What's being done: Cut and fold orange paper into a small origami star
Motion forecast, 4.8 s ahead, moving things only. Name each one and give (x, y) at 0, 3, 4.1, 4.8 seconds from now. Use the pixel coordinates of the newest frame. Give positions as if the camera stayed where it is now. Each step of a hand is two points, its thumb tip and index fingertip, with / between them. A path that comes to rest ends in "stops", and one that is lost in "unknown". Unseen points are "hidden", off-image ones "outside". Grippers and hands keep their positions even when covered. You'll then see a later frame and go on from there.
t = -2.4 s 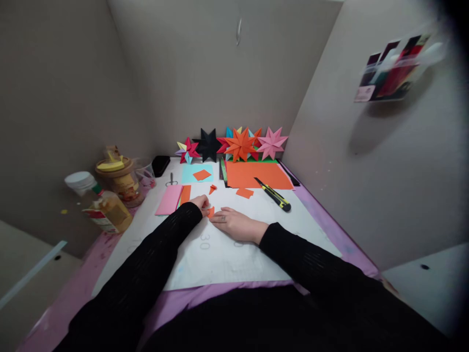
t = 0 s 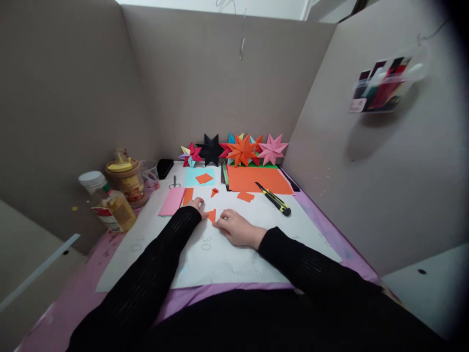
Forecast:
small folded orange paper: (212, 215) (213, 203) (217, 199) (211, 204)
left hand: (208, 214)/(203, 203) (207, 204)/(204, 207) (213, 199)/(210, 197) (218, 205)/(213, 203)
right hand: (223, 230)/(216, 227) (243, 190)/(241, 177) (220, 206)/(222, 213) (221, 207)/(221, 208)

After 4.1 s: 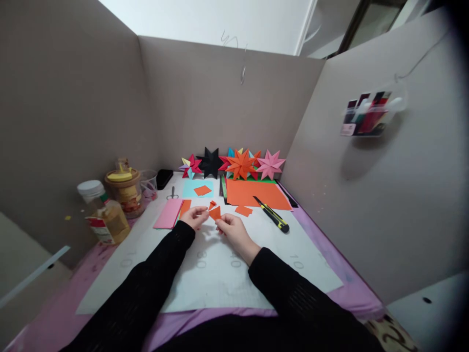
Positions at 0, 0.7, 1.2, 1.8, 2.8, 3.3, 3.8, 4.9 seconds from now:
small folded orange paper: (215, 213) (209, 218) (215, 224) (215, 227) (214, 219) (213, 216) (212, 220) (221, 214)
left hand: (211, 212)/(208, 210) (216, 219)/(211, 217) (211, 223)/(213, 227) (210, 223)/(212, 227) (218, 222)/(214, 220) (218, 222)/(213, 218) (220, 225)/(216, 224) (212, 215)/(210, 213)

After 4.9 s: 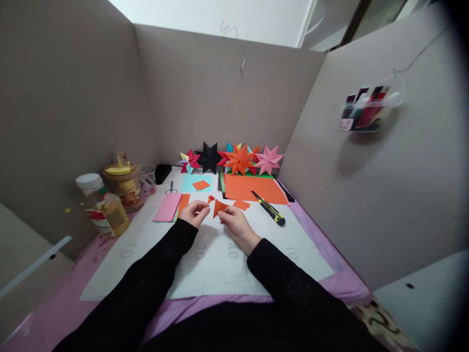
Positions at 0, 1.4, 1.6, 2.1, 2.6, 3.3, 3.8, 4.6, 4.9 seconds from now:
small folded orange paper: (219, 207) (225, 212) (225, 209) (225, 207) (222, 208) (224, 206) (227, 205) (230, 207) (220, 211)
left hand: (211, 208)/(208, 207) (219, 220)/(217, 219) (217, 217)/(217, 216) (216, 215)/(218, 211) (215, 214)/(215, 213) (215, 213)/(214, 217) (217, 216)/(216, 217) (217, 218)/(216, 222) (215, 214)/(213, 215)

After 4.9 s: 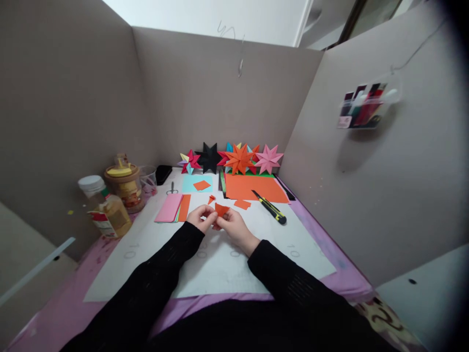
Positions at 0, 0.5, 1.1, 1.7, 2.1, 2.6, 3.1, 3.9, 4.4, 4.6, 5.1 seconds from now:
small folded orange paper: (221, 210) (216, 205) (213, 208) (209, 207) (209, 207) (208, 216) (214, 216) (218, 211) (220, 207) stops
left hand: (216, 213)/(214, 215) (217, 214)/(213, 218) (201, 201)/(200, 205) (215, 210)/(209, 215) (215, 209)/(210, 215) (214, 215)/(211, 203) (210, 209)/(207, 207) (213, 213)/(211, 211) (217, 213)/(215, 212) stops
right hand: (215, 217)/(214, 215) (218, 216)/(221, 220) (216, 219)/(220, 223) (216, 221)/(218, 225) (215, 217)/(216, 222) (217, 223)/(217, 227) (224, 212)/(226, 215) (223, 215)/(219, 212) (223, 212)/(222, 210) stops

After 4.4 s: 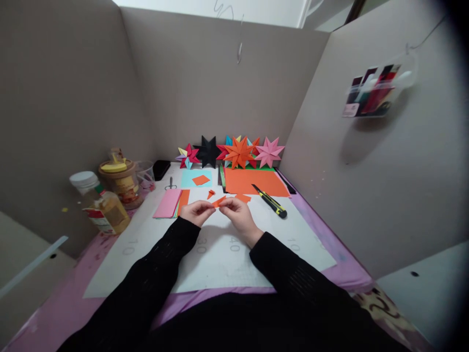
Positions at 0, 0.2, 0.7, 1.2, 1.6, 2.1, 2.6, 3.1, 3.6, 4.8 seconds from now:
right hand: (222, 207)/(221, 206) (222, 206)/(222, 205) (221, 205)/(224, 205) (226, 201)/(233, 199) (222, 206)/(229, 202) (220, 208)/(227, 201) (225, 203)/(233, 199) (223, 204)/(223, 201) (225, 202)/(226, 207) (219, 208)/(219, 211)

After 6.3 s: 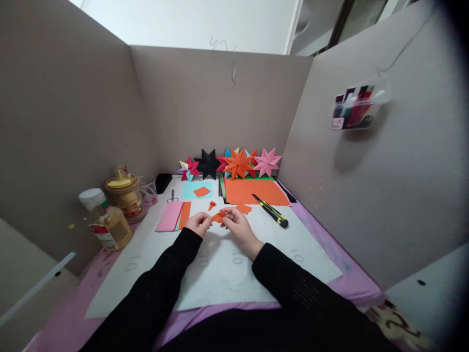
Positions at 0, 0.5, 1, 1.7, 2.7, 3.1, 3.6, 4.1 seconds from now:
left hand: (213, 217)/(211, 223) (215, 220)/(214, 215) (213, 216)/(211, 217) (216, 218)/(212, 218) (213, 216)/(210, 216) (215, 219)/(214, 219) stops
right hand: (223, 219)/(222, 213) (222, 219)/(220, 220) (221, 220)/(221, 217) (219, 221)/(224, 221) (220, 220)/(221, 218) (221, 219)/(220, 222) stops

